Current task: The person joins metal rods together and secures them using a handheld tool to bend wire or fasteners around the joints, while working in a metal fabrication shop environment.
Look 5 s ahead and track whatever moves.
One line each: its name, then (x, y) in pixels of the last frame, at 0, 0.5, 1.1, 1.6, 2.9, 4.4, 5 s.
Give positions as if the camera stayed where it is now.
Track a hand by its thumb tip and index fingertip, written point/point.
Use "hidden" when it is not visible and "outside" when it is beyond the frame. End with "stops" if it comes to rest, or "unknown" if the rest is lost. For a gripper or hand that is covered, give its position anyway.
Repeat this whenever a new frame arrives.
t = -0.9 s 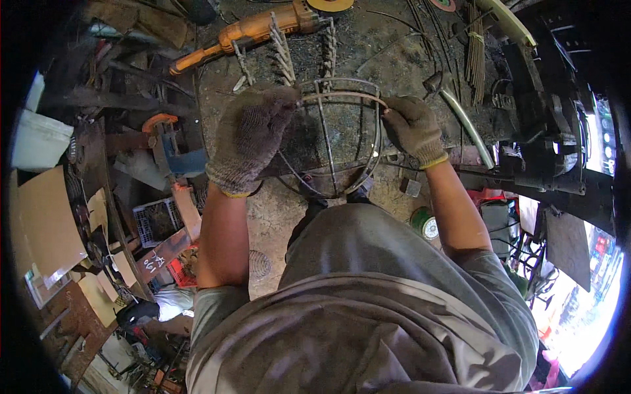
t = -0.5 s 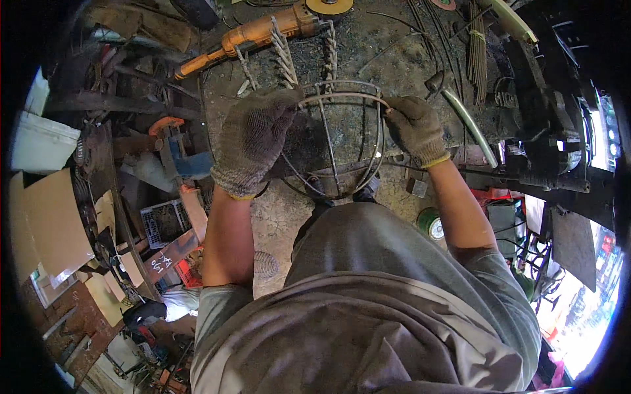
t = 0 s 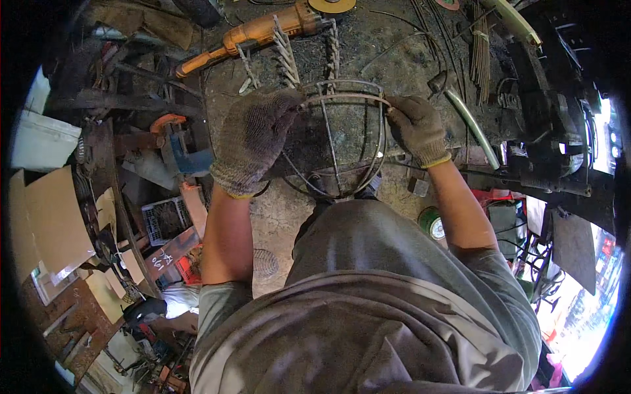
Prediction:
curved rusty metal rod: (340, 96) (341, 94) (342, 95) (337, 92) (356, 186) (323, 87) (326, 90)
left hand: (289, 114)/(298, 96) (285, 112)/(297, 99) (293, 109)/(298, 98) (285, 111)/(296, 94) (252, 226)/(253, 197) (264, 122)/(257, 110) (264, 123)/(260, 107)
right hand: (391, 111)/(389, 98) (390, 111)/(388, 100) (400, 105)/(396, 93) (388, 107)/(387, 97) (460, 193)/(437, 190) (390, 102)/(387, 92) (391, 104)/(389, 93)

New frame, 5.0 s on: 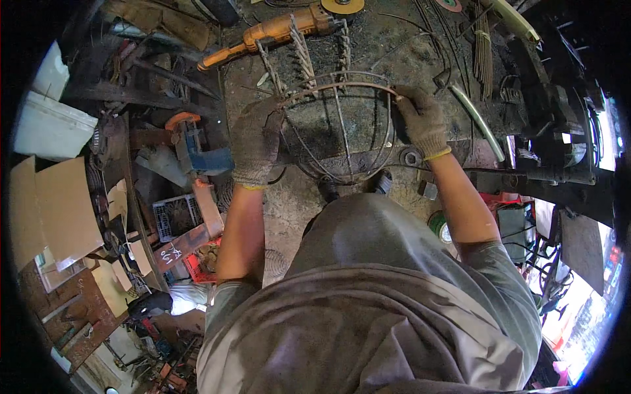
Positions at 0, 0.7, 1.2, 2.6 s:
left hand: (279, 114)/(275, 99) (266, 125)/(264, 108) (271, 120)/(267, 110) (302, 100)/(304, 85)
right hand: (398, 99)/(396, 89) (401, 97)/(398, 88) (428, 96)/(419, 85) (402, 107)/(401, 98)

